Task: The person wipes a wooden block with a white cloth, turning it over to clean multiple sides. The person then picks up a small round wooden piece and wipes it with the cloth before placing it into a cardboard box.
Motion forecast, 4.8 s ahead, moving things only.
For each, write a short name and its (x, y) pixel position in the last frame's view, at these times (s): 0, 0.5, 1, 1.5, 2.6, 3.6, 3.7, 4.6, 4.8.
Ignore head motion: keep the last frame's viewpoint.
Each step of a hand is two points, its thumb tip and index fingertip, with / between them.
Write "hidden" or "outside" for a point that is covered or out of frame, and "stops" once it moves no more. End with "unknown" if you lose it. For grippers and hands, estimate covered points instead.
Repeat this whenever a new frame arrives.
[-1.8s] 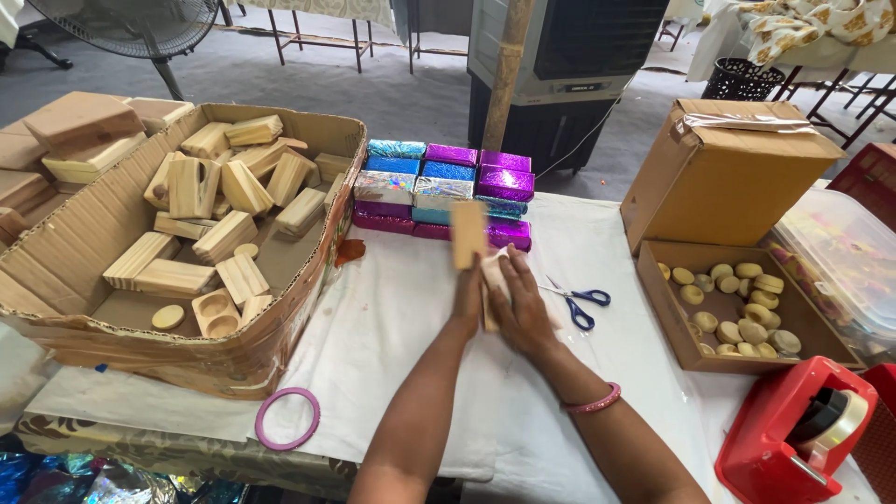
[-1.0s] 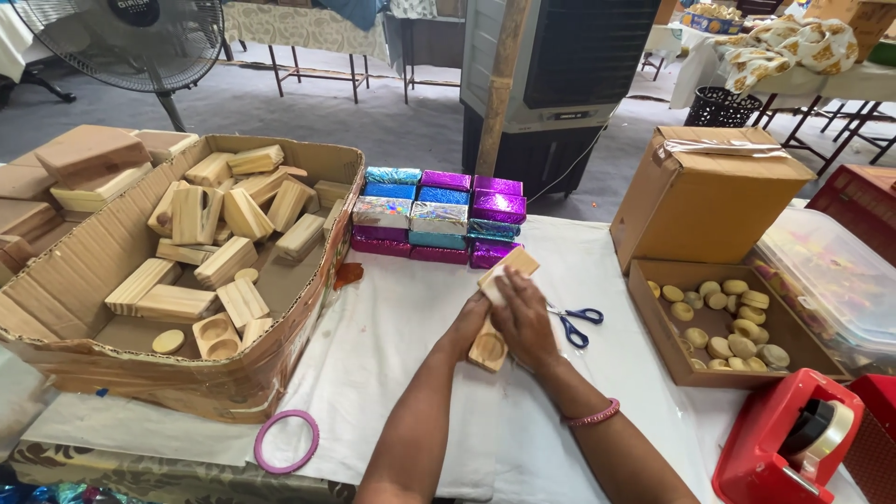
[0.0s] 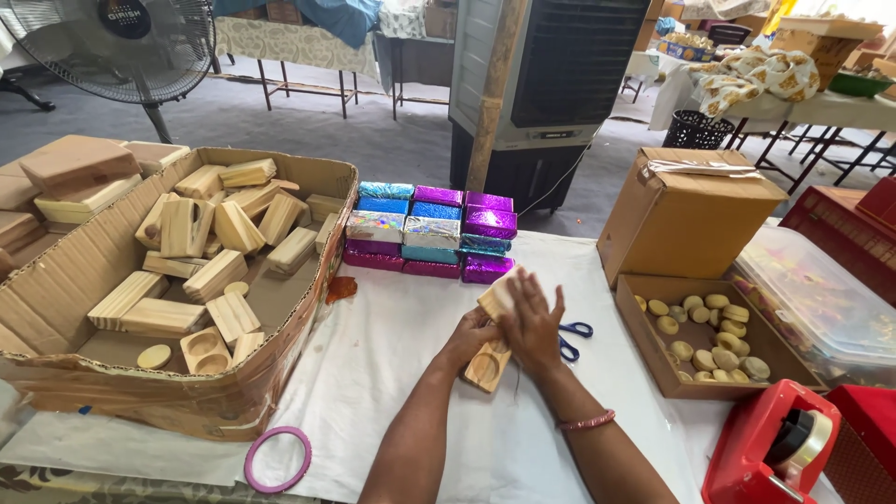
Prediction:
wooden block box with swivel lid: (494, 333) (493, 332) (492, 330) (498, 322) (491, 308) (468, 309) (468, 314) (467, 309) (466, 304)
white cloth: (507, 293) (505, 286) (495, 294) (510, 299) (537, 349) (479, 329) (477, 345) (530, 333) (536, 339)
left hand: (505, 327)/(509, 305) (501, 326)/(507, 310) (503, 325)/(507, 309) (502, 318)/(503, 290) (484, 293)/(486, 290) (442, 287)/(461, 274) (449, 287)/(451, 277) (480, 301)/(487, 299) (483, 302)/(472, 289)
right hand: (504, 311)/(505, 280) (502, 306)/(505, 275) (498, 308)/(501, 279) (505, 310)/(513, 278) (490, 327)/(490, 314) (472, 354)/(465, 340) (478, 364)/(471, 356) (491, 326)/(489, 316) (487, 327)/(487, 311)

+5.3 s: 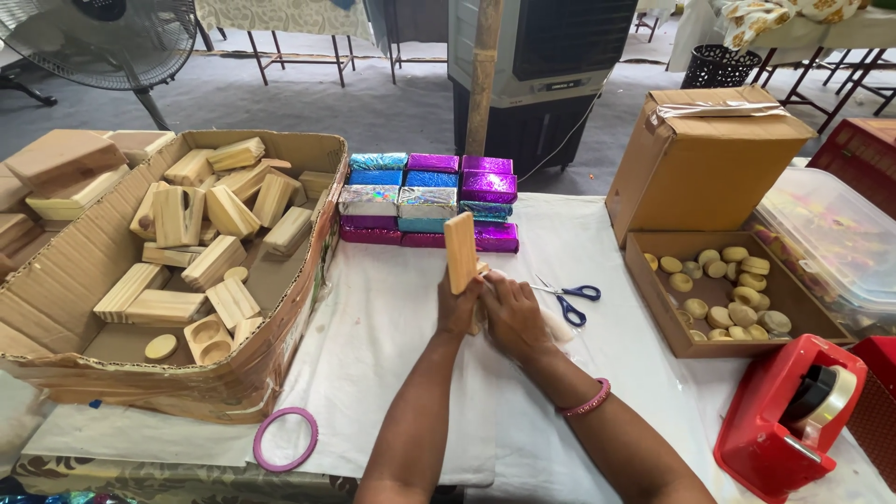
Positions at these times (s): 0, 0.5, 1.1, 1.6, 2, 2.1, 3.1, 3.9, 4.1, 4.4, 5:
wooden block box with swivel lid: (468, 272) (452, 265) (470, 268) (448, 264) (455, 264) (457, 265) (492, 276) (500, 287) (503, 289) (502, 287) (473, 260)
white cloth: (543, 315) (522, 332) (506, 329) (493, 341) (494, 346) (493, 341) (512, 251) (504, 262) (513, 246) (503, 253) (483, 284)
left hand: (478, 274)/(469, 257) (458, 264)/(461, 250) (478, 273)/(474, 257) (454, 266)/(457, 252) (460, 266)/(456, 251) (467, 269)/(459, 251) (494, 266)/(485, 244) (506, 283)/(499, 250) (513, 290)/(506, 253) (509, 296)/(505, 257) (477, 265)/(477, 249)
right hand: (482, 306)/(480, 281) (478, 309)/(478, 306) (487, 292)/(484, 277) (485, 305)/(481, 303) (486, 305)/(480, 300) (493, 296)/(487, 290) (499, 277)/(507, 241) (491, 293)/(488, 257) (501, 278)/(508, 241) (496, 288)/(495, 250) (477, 295)/(479, 276)

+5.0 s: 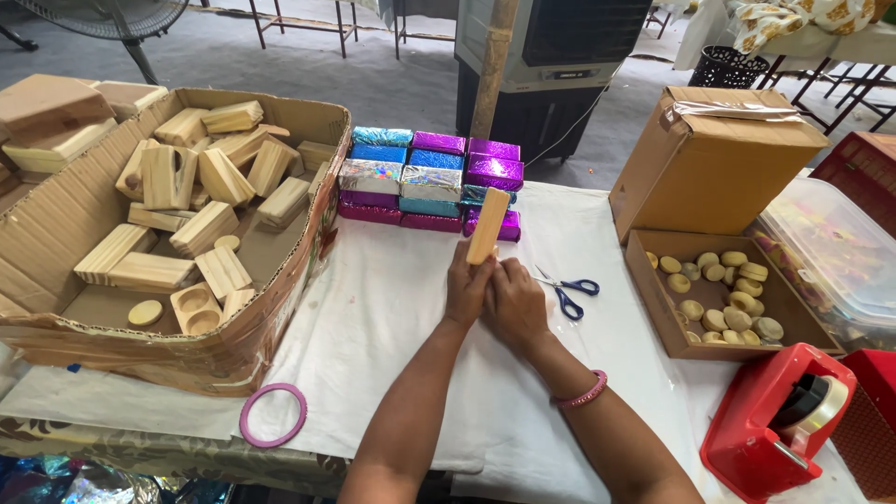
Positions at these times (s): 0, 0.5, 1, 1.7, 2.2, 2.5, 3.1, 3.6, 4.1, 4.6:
wooden block box with swivel lid: (484, 249) (456, 248) (461, 259) (465, 260) (485, 285) (489, 287) (486, 260) (458, 270) stops
white cloth: (492, 275) (475, 297) (487, 293) (507, 283) (550, 306) (550, 306) (550, 306) (550, 306) (550, 298) (551, 291)
small round wooden piece: hidden hidden hidden hidden hidden hidden hidden (692, 233) (504, 278) hidden
blue-handled scissors: (564, 290) (564, 290) (564, 290) (564, 290) (564, 290) (564, 290) (564, 290) (564, 290) (564, 290) (604, 290)
left hand: (487, 254)/(487, 239) (457, 243)/(454, 233) (452, 241)/(454, 232) (463, 241)/(448, 232) (488, 267)/(457, 243) (496, 273)/(470, 250) (514, 300)/(511, 287) (549, 286)/(550, 281) (497, 262)/(504, 252) (532, 291)/(511, 286)
right hand: (485, 285)/(489, 266) (473, 297)/(473, 288) (499, 273)/(496, 253) (524, 268)/(518, 256) (690, 259)/(697, 257) (718, 286)/(736, 283) (682, 283)/(688, 270) (681, 235)/(693, 227) (501, 282)/(503, 260) (562, 289)/(560, 278)

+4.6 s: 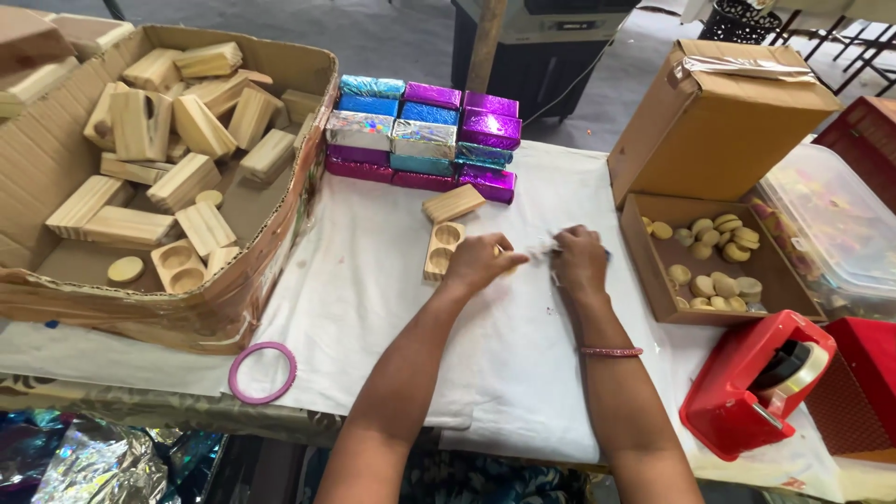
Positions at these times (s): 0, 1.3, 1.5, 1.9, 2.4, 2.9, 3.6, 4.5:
white cloth: (543, 252) (511, 242) (516, 234) (521, 238) (519, 227) (516, 253) (511, 261) (514, 242)
left hand: (525, 250)/(505, 245) (498, 219)/(499, 201) (498, 220)/(502, 219) (499, 225)/(501, 216) (497, 226)/(500, 225) (504, 237)/(504, 233) (504, 237)/(505, 230) (466, 227)/(458, 210)
right hand: (555, 251)/(553, 240) (507, 240)/(510, 228) (509, 246)/(507, 238) (522, 248)/(514, 244) (511, 243)/(515, 236) (510, 241)/(514, 226) (513, 244)/(515, 225) (530, 245)/(523, 234)

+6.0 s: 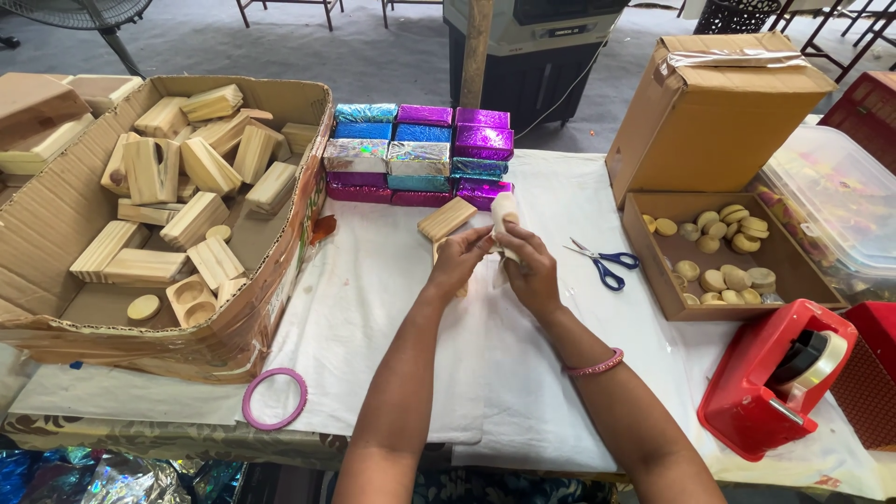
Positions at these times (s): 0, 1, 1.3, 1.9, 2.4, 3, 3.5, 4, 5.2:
wooden block box with swivel lid: (444, 239) (444, 239) (444, 239) (444, 239) (444, 239) (444, 239) (444, 239) (444, 239) (450, 265)
white cloth: (504, 224) (489, 260) (508, 241) (499, 269) (505, 276) (492, 260) (502, 275) (499, 278) (505, 269)
small round wooden piece: (496, 238) (490, 232) (489, 244) (486, 237) (483, 237) (478, 243) (488, 244) (452, 268) (452, 287)
left hand: (492, 238)/(496, 229) (480, 227)/(494, 228) (486, 234)/(495, 235) (490, 247)/(493, 229) (480, 232)/(490, 224) (477, 231)/(491, 236) (487, 249)/(493, 228) (449, 275)/(457, 255) (472, 280)/(442, 197)
right hand: (513, 254)/(507, 228) (498, 274)/(480, 260) (520, 252)/(514, 221) (493, 257)/(500, 238) (504, 262)/(501, 250) (485, 267)/(489, 250) (505, 259)/(498, 246) (498, 266)/(497, 258) (512, 254)/(515, 220)

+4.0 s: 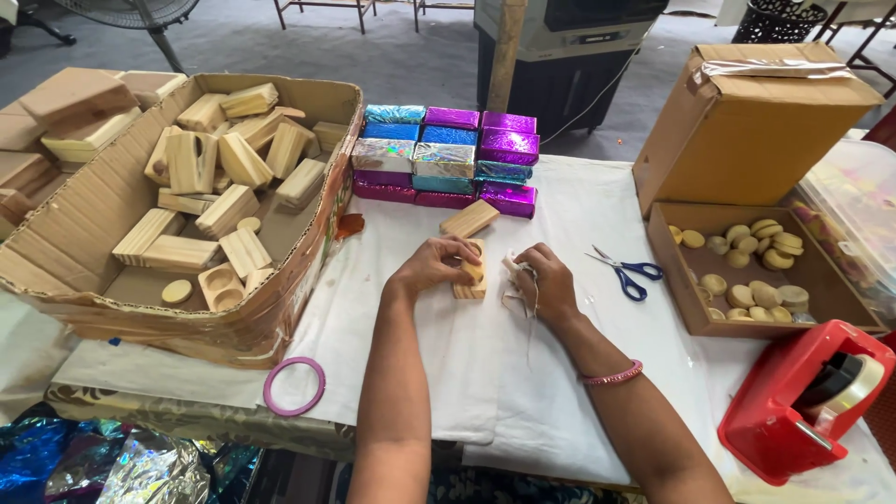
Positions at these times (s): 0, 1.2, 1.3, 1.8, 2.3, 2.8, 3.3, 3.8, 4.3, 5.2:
wooden block box with swivel lid: (469, 252) (474, 266) (475, 275) (467, 275) (468, 244) (473, 263) (486, 253) (460, 234) (522, 283) (485, 242)
white cloth: (519, 283) (525, 274) (523, 277) (493, 266) (484, 255) (487, 263) (503, 273) (475, 257) (540, 258) (507, 305)
small round wooden piece: (473, 270) (472, 289) (471, 290) hidden hidden hidden hidden hidden hidden hidden
left hand: (470, 277)/(478, 258) (491, 284)/(465, 200) (489, 284)/(469, 205) (461, 226)/(444, 249) (461, 222)/(465, 218) (459, 226)/(498, 231) (469, 224)/(487, 221) (454, 222)/(461, 211) (541, 271)/(512, 226) (498, 227)/(464, 206)
right hand: (519, 270)/(518, 263) (533, 260)/(538, 226) (533, 261)/(542, 219) (490, 270)/(498, 247) (483, 281)/(479, 248) (477, 279)/(479, 239) (495, 264)/(498, 235) (477, 283)/(483, 233) (559, 231)/(542, 246) (512, 250)/(501, 238)

